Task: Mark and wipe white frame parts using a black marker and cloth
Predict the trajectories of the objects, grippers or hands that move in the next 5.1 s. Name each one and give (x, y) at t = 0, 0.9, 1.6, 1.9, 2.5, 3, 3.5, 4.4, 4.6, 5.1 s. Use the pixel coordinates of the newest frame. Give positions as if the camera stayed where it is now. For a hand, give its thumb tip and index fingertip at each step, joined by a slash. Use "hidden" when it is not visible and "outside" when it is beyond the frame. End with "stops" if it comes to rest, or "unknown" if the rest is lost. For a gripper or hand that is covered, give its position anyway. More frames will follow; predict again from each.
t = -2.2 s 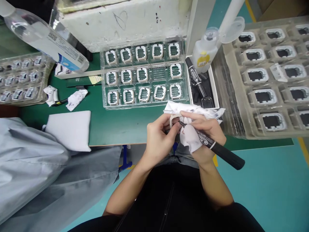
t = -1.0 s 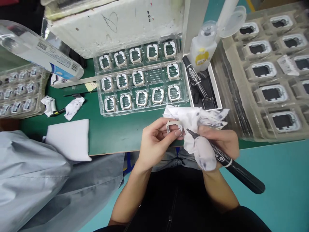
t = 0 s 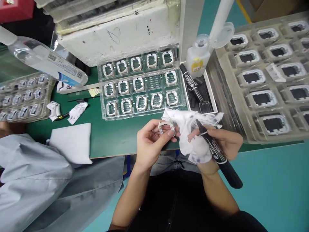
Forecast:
black marker: (220, 156) (220, 160) (202, 155) (199, 157) (200, 158) (208, 154) (198, 150) (206, 156) (202, 155) (209, 160)
white wiping cloth: (192, 133) (192, 134) (185, 128) (184, 128) (184, 128) (186, 130) (183, 127) (186, 130) (185, 128) (188, 134)
white frame part: (167, 128) (177, 131) (175, 131) (174, 131) (174, 131) stops
left hand: (175, 130)/(170, 127) (182, 134)/(184, 126) (176, 133)/(181, 126) (174, 133)/(181, 126) (173, 133)/(180, 127) (178, 133)/(177, 124) (176, 135)/(179, 128) stops
right hand: (193, 139)/(210, 132) (189, 135)/(198, 131) (180, 132)/(181, 132) (180, 132)/(180, 132) (180, 133)/(180, 132) (183, 130)/(187, 129) (177, 129)/(177, 127) (180, 133)/(185, 134) (179, 133)/(183, 134) (179, 138)/(186, 138)

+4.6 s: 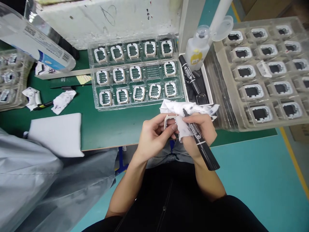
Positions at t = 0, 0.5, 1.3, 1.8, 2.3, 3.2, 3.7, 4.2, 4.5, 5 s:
black marker: (201, 141) (207, 145) (206, 145) (206, 145) (207, 146) (213, 150) (217, 153) stops
white wiping cloth: (185, 117) (188, 123) (190, 124) (190, 125) (190, 125) (192, 127) stops
white frame part: (171, 122) (171, 120) (167, 118) (170, 118) (172, 118) (170, 118) (168, 119) (168, 119) (169, 118) (172, 114)
left hand: (179, 125)/(180, 118) (178, 124)/(179, 116) (176, 119)/(173, 113) (179, 120)/(177, 113) (181, 119)/(178, 114) (181, 119)/(176, 115) (178, 121)/(173, 117) (179, 120)/(172, 116) (180, 120)/(174, 117) (178, 115)/(172, 106)
right hand: (179, 122)/(184, 122) (179, 127)/(186, 126) (191, 143)/(183, 126) (188, 137)/(182, 126) (186, 135)/(180, 129) (194, 133)/(189, 130) (199, 135)/(196, 132) (204, 136)/(195, 130) (201, 140)/(194, 130) unknown

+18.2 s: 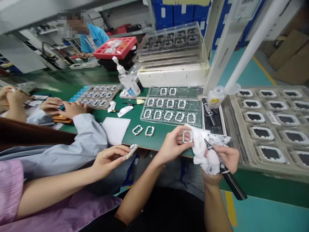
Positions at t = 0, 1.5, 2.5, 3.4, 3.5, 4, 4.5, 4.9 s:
black marker: (225, 170) (209, 159) stops
white wiping cloth: (205, 148) (198, 140) (199, 142) (199, 138) stops
left hand: (198, 147)/(190, 133) (181, 141)/(185, 138) (190, 139)/(194, 135) (124, 157)/(124, 158) (130, 156)/(128, 156) (188, 140)/(190, 137) stops
right hand: (210, 151)/(215, 150) (190, 142)/(194, 144) stops

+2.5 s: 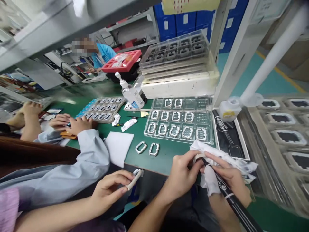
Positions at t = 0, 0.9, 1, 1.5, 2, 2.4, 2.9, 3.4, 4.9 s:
black marker: (229, 195) (228, 198) (229, 198) (227, 198) (228, 200) (230, 199) (234, 199) (233, 201) hidden
left hand: (203, 159)/(208, 155) (124, 186)/(124, 186) (131, 185)/(129, 183) (200, 162)/(202, 157) (200, 162)/(202, 158) (202, 162)/(203, 157) (208, 164)/(206, 158) (208, 165)/(205, 159) (210, 168)/(201, 156)

